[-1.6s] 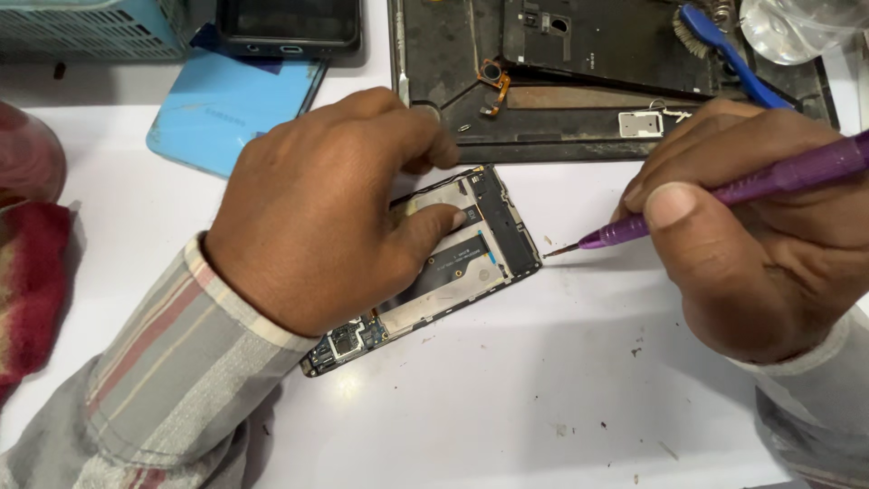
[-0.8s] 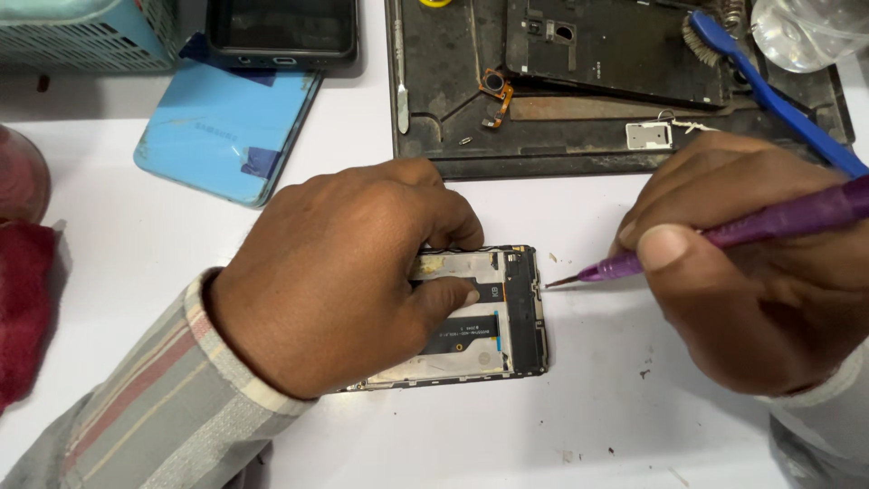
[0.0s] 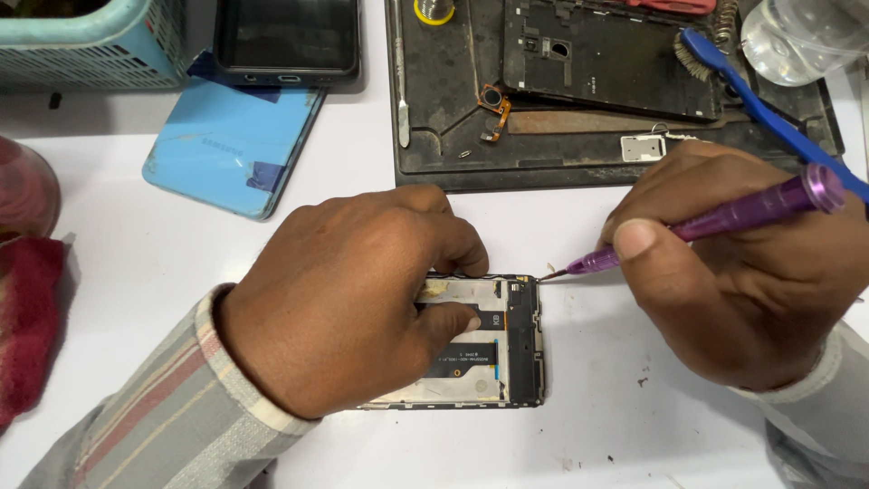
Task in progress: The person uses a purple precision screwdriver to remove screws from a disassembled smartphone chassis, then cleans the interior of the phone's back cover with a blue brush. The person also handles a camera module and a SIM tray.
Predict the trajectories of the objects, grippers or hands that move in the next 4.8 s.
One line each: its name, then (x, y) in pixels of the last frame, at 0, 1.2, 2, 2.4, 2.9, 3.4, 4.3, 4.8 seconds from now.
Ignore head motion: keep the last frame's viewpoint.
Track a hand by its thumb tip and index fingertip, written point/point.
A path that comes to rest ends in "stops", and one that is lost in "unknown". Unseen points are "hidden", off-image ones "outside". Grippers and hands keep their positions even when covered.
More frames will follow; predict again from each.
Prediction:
disassembled smartphone chassis: (424, 342) (464, 334) (454, 332) (454, 333) (453, 332) (451, 330) (449, 284) (451, 318)
purple precision screwdriver: (695, 228) (670, 241) (664, 234) (670, 224) (666, 230) (654, 227) (649, 246) (657, 236)
left hand: (454, 330)/(460, 293) (602, 292)/(597, 261) (591, 290)/(590, 256) (596, 287)/(601, 250) (594, 283)/(593, 262) (581, 284)/(584, 259) (386, 151)/(365, 0) (466, 270)/(425, 233)
right hand: (635, 227)/(637, 237) (596, 254)/(640, 249) (576, 263)/(641, 242) (637, 243)/(635, 220) (597, 250)/(645, 210) (620, 259)/(633, 224) (606, 271)/(637, 242) (613, 263)/(638, 228)

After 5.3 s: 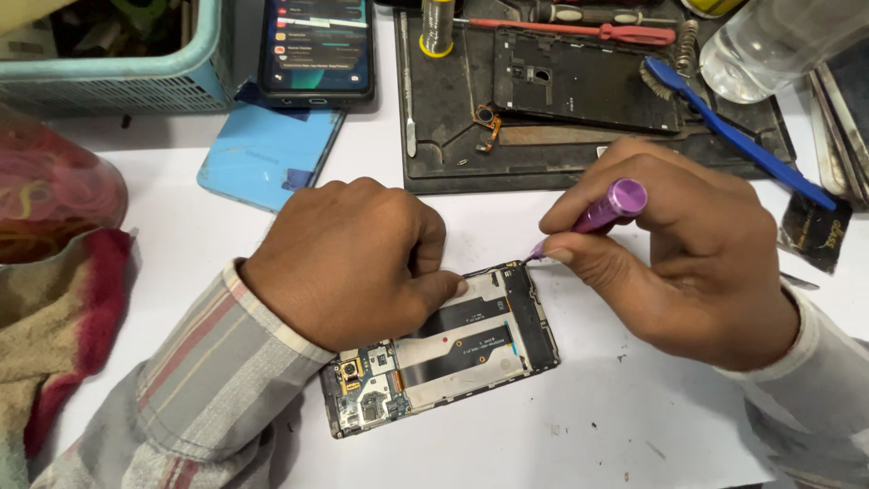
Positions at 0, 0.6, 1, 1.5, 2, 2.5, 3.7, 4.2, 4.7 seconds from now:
left hand: (452, 291)/(413, 294) (471, 286)/(451, 262) (537, 273)/(533, 238) (538, 268)/(536, 242) (486, 311)/(467, 277) (481, 313)/(466, 283) (492, 316)/(469, 279) (487, 312)/(465, 279) (481, 314)/(467, 277)
right hand: (547, 246)/(559, 219) (538, 236)/(571, 218) (542, 249)/(562, 218) (575, 244)/(564, 186) (570, 238)/(568, 207) (554, 243)/(583, 208) (556, 250)/(552, 226) (541, 246)/(570, 225) (550, 258)/(543, 230)

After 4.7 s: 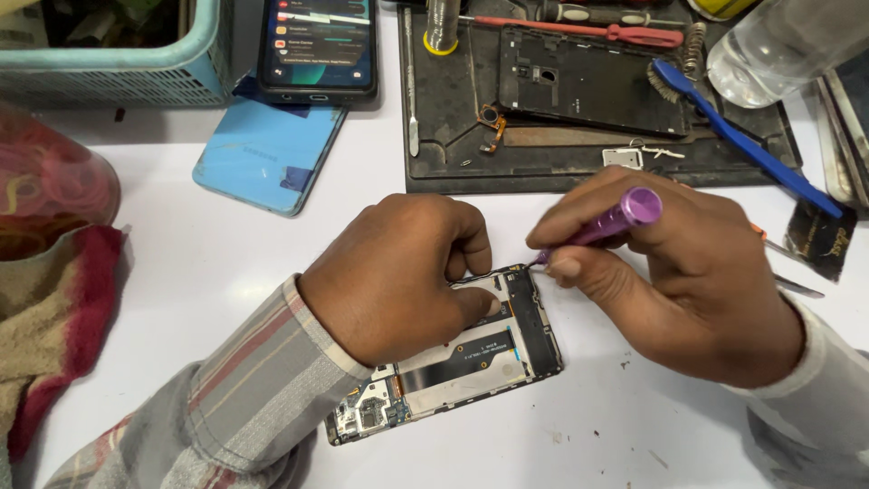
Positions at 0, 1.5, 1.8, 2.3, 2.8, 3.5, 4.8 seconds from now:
disassembled smartphone chassis: (441, 355) (468, 275) (462, 259) (518, 149) (520, 187) (523, 257) (533, 244)
purple precision screwdriver: (595, 230) (609, 151) (640, 191) (742, 130) (737, 152) (659, 210) (681, 202)
left hand: (485, 315)/(471, 277) (535, 342)/(538, 192) (533, 327)/(541, 171) (395, 86)/(424, 111) (381, 87)/(424, 109) (470, 161)/(488, 171) (428, 120)/(486, 127)
right hand: (557, 259)/(551, 231) (603, 176)/(575, 197) (577, 210)/(573, 228) (685, 138)/(646, 153) (711, 180)/(635, 203) (597, 242)/(574, 239) (623, 225)/(593, 222)

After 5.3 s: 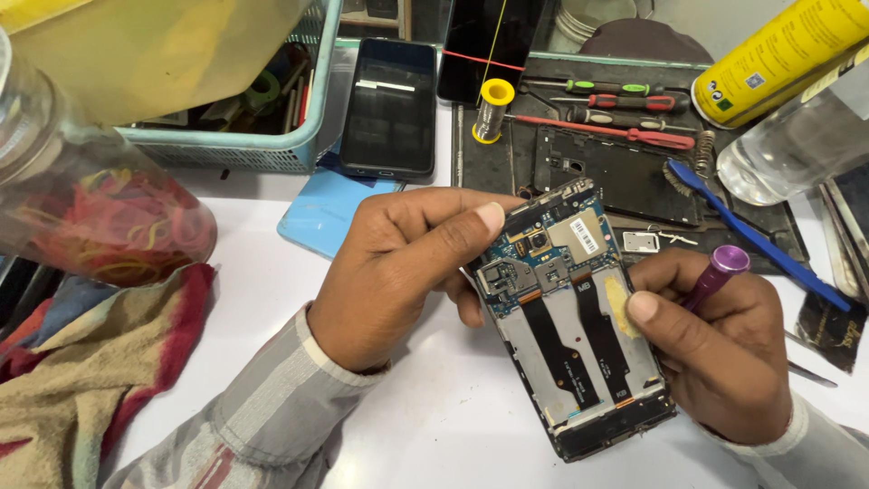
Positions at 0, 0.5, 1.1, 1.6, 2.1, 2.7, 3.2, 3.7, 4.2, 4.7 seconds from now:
disassembled smartphone chassis: (568, 319) (570, 320) (566, 312) (568, 306) (567, 288) (469, 253) (371, 339) (397, 344) (406, 362) (433, 371)
purple precision screwdriver: (703, 289) (703, 286) (706, 280) (704, 274) (695, 266) (664, 225) (564, 315) (567, 327) (576, 324) (576, 324)
left hand: (489, 212)/(532, 219) (492, 211)/(535, 208) (462, 208)/(532, 207) (461, 220)/(525, 208) (537, 289)/(539, 276) (432, 240)/(458, 206) (327, 329)/(341, 304) (361, 338)/(375, 318) (376, 363)/(385, 340) (395, 379)/(392, 325)
right hand: (648, 306)/(622, 302) (653, 305)/(629, 300) (650, 296)/(627, 291) (649, 291)/(620, 285) (647, 274)/(620, 272) (635, 258)/(635, 239) (550, 343)/(533, 315) (542, 354)/(533, 319) (543, 229)/(524, 215) (542, 217)/(530, 201)

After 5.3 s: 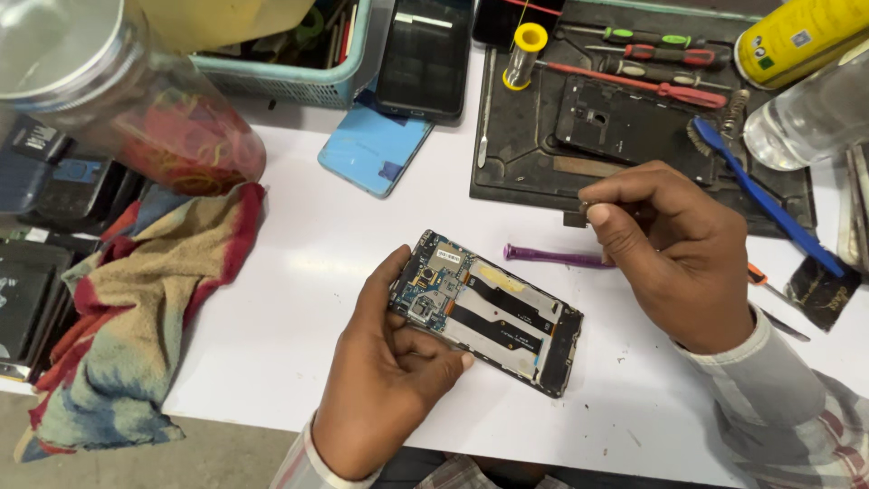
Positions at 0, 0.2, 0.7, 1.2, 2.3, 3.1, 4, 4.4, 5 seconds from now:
disassembled smartphone chassis: (486, 312) (491, 312) (508, 324) stops
camera module with orange flex cable: (581, 213) (574, 226) (545, 276) (530, 291) (521, 300) (526, 299) (489, 307) (482, 302) (481, 303)
left hand: (463, 354)/(403, 246) (467, 367)/(405, 254) (474, 362)/(419, 272) (470, 367)/(424, 279) (507, 338)/(510, 352) (460, 361)/(437, 302) (452, 343)/(436, 286) (456, 334)/(435, 277) (462, 333)/(437, 279)
right hand: (596, 212)/(591, 196) (594, 222)/(584, 209) (567, 275)/(545, 257) (545, 300)/(531, 279) (561, 294)/(544, 246) (547, 297)/(538, 274) (509, 307)/(502, 288) (497, 302)/(490, 286) (497, 304)/(490, 287)

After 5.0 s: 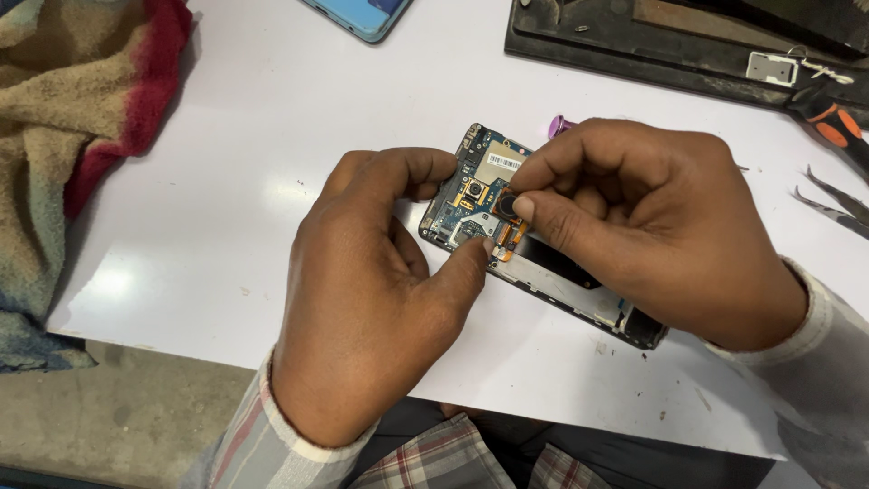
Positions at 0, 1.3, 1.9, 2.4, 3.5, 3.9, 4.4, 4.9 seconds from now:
disassembled smartphone chassis: (543, 238) (542, 236) (542, 237) (545, 240) (554, 245) (560, 238) stops
left hand: (479, 248)/(450, 170) (482, 240)/(448, 171) (484, 243)/(446, 171) (468, 240)/(448, 168) (464, 246)/(437, 172) (452, 231)/(438, 162) (434, 220)/(432, 145) (419, 218)/(417, 144)
right hand: (530, 213)/(520, 192) (526, 215)/(517, 194) (525, 216)/(515, 195) (547, 195)/(536, 174) (667, 72)/(658, 42) (595, 37)/(592, 19) (665, 40)/(684, 22) (659, 139)/(654, 115)

